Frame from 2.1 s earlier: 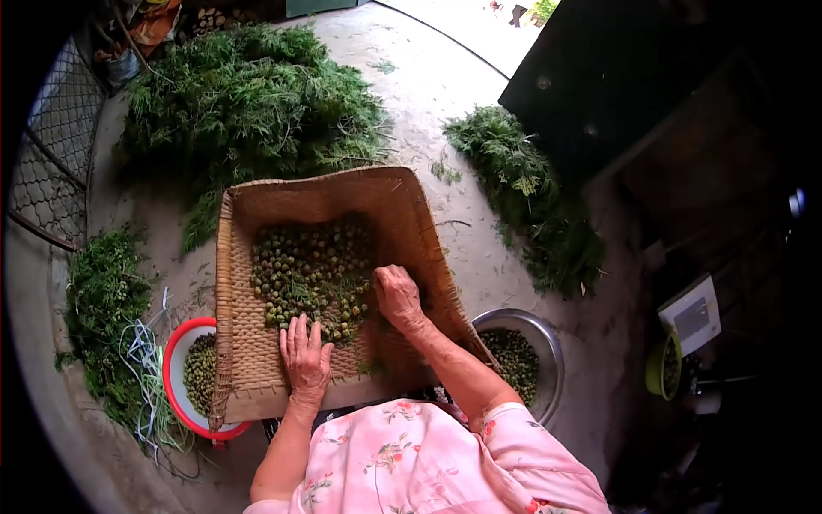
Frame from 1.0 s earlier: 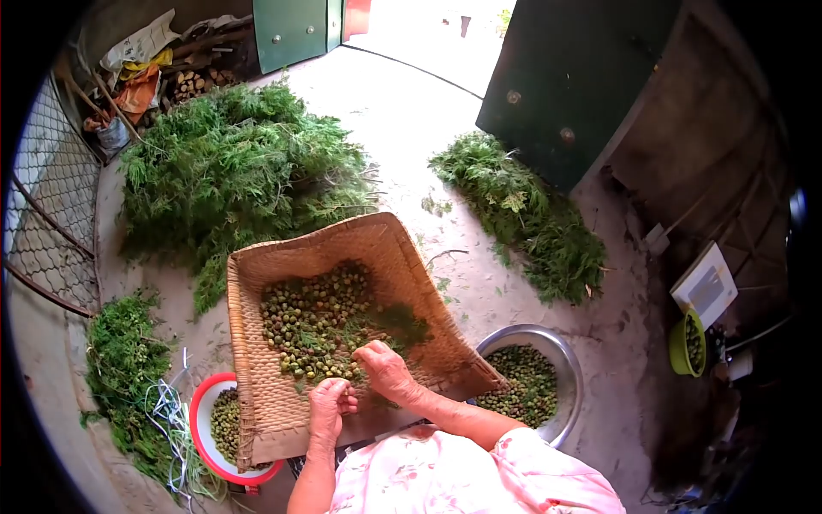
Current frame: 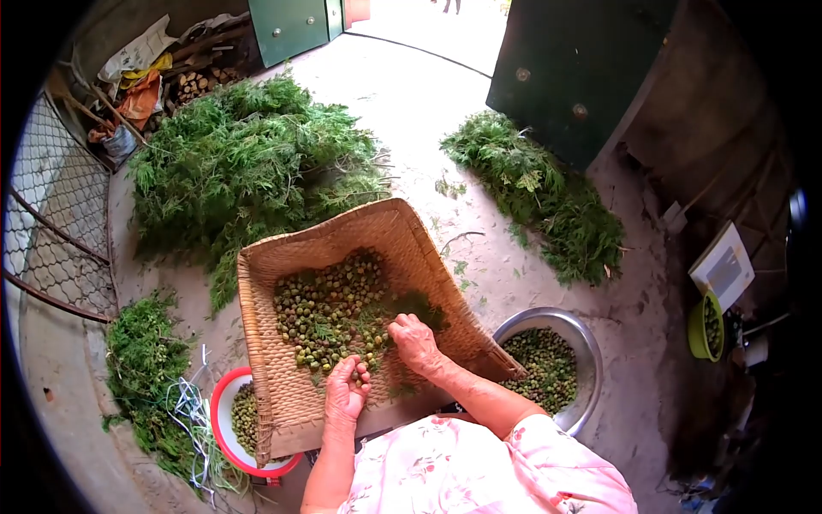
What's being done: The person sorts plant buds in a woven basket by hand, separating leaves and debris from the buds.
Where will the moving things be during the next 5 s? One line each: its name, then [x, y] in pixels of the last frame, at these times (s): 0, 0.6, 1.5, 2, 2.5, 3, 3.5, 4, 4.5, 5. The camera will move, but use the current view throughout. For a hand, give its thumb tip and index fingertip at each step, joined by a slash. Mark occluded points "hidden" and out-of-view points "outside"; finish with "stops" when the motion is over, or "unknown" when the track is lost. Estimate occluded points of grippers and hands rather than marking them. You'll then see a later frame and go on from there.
right hand: [402, 337]/[395, 333] [392, 336]/[390, 328] [381, 335]/[376, 322] [382, 330]/[378, 322] [385, 317]/[377, 310] [383, 316]/[382, 315] [356, 352]/[359, 347] [382, 317]/[376, 310] [389, 304]/[383, 300] [384, 305]/[379, 301]

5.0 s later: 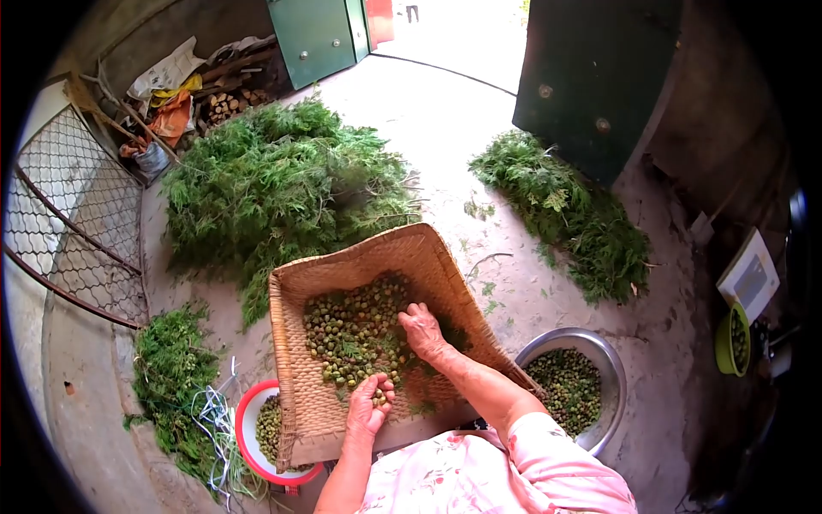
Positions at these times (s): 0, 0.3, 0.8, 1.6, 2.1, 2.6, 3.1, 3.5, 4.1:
right hand: [410, 325]/[404, 322] [410, 322]/[404, 320] [399, 350]/[389, 345] [409, 361]/[404, 356] [416, 355]/[413, 351] [425, 357]/[418, 351] [448, 335]/[443, 327] [441, 338]/[435, 333] [423, 357]/[423, 350]

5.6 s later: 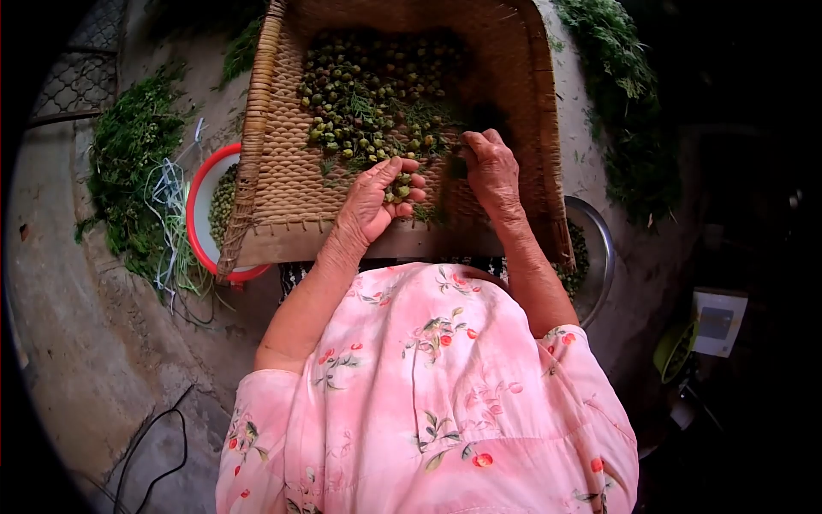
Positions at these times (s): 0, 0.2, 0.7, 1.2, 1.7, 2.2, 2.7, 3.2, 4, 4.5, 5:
right hand: [470, 147]/[467, 140] [461, 149]/[458, 139] [445, 145]/[443, 134] [442, 127]/[437, 118] [437, 128]/[425, 117] [431, 132]/[422, 121] [419, 140]/[419, 131] [428, 114]/[428, 108] [437, 133]/[436, 128] [436, 141]/[440, 134] [443, 128]/[440, 124]

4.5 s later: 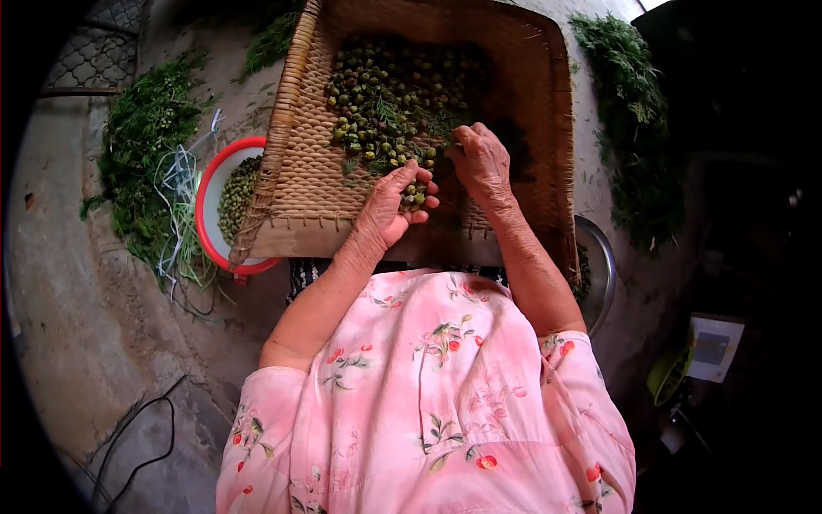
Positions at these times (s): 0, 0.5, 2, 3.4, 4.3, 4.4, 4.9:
right hand: [456, 151]/[460, 145] [464, 139]/[462, 135] [435, 181]/[427, 168] [449, 174]/[447, 163] [486, 145]/[483, 137] [481, 137]/[477, 130] [447, 164]/[443, 152]

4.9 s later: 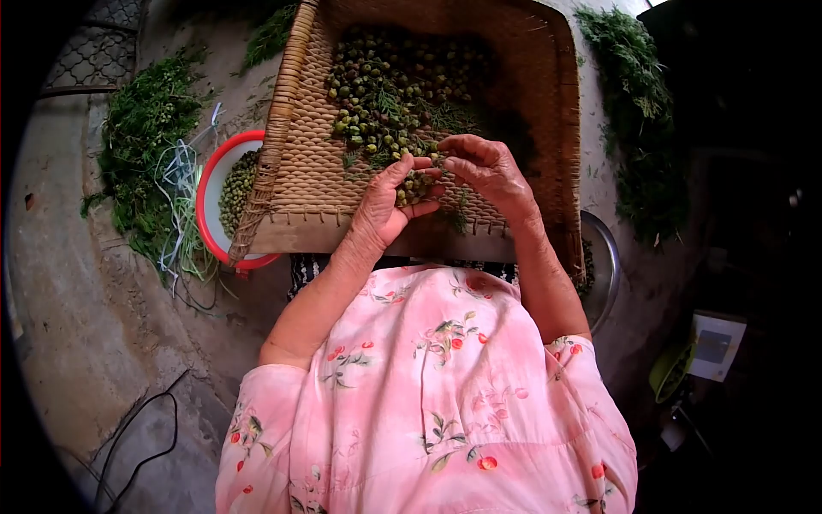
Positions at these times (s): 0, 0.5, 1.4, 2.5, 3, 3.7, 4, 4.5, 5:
handful of green buds: [411, 189] [411, 191] [411, 190] hidden hidden [521, 265] [566, 307] [576, 296] hidden
left hand: [408, 155]/[425, 164] [407, 157]/[422, 168] [405, 154]/[423, 168] [472, 170]/[465, 171] [512, 212]/[504, 208] [534, 270]/[532, 258] [485, 254]/[481, 246] [466, 266]/[483, 242] [475, 269]/[493, 251]
right hand: [451, 157]/[447, 146] [426, 123]/[430, 111] [437, 130]/[439, 122] [444, 188]/[474, 152] [474, 168]/[444, 159] [515, 235]/[502, 232] [587, 282]/[564, 294] [598, 301]/[585, 290] [614, 288]/[607, 281]

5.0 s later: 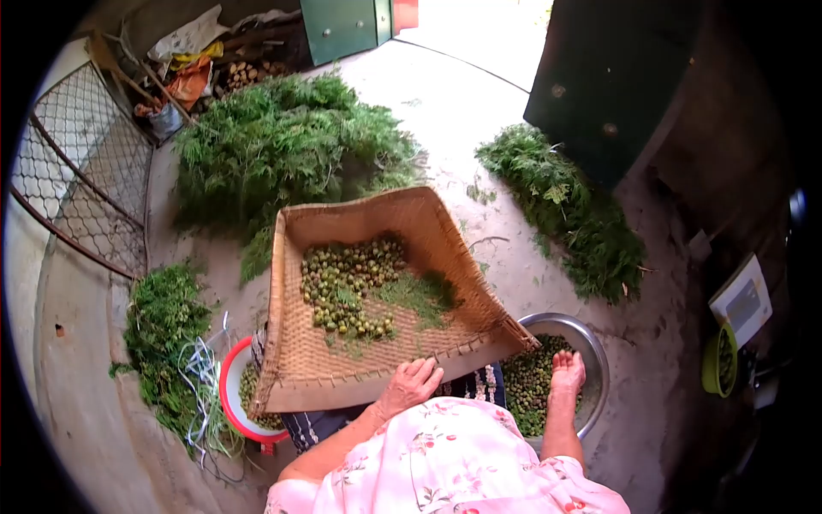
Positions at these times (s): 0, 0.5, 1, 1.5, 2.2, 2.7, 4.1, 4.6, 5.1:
woven basket tray: [383, 302] [370, 306] [371, 309] [366, 304] stops
left hand: [432, 386]/[439, 369] [429, 387]/[435, 370] [422, 386]/[420, 366] [345, 342]/[349, 335] [346, 339]/[350, 333] [343, 339]/[347, 333] [342, 336]/[345, 330] [334, 315]/[337, 310] [336, 315]/[339, 309]
right hand: [581, 350]/[574, 350] [479, 316]/[476, 307] [430, 310]/[425, 310] [391, 317]/[384, 310] [388, 293]/[385, 284] [324, 304]/[319, 283] [401, 334]/[390, 321] [374, 350]/[362, 334] [420, 306]/[415, 295]

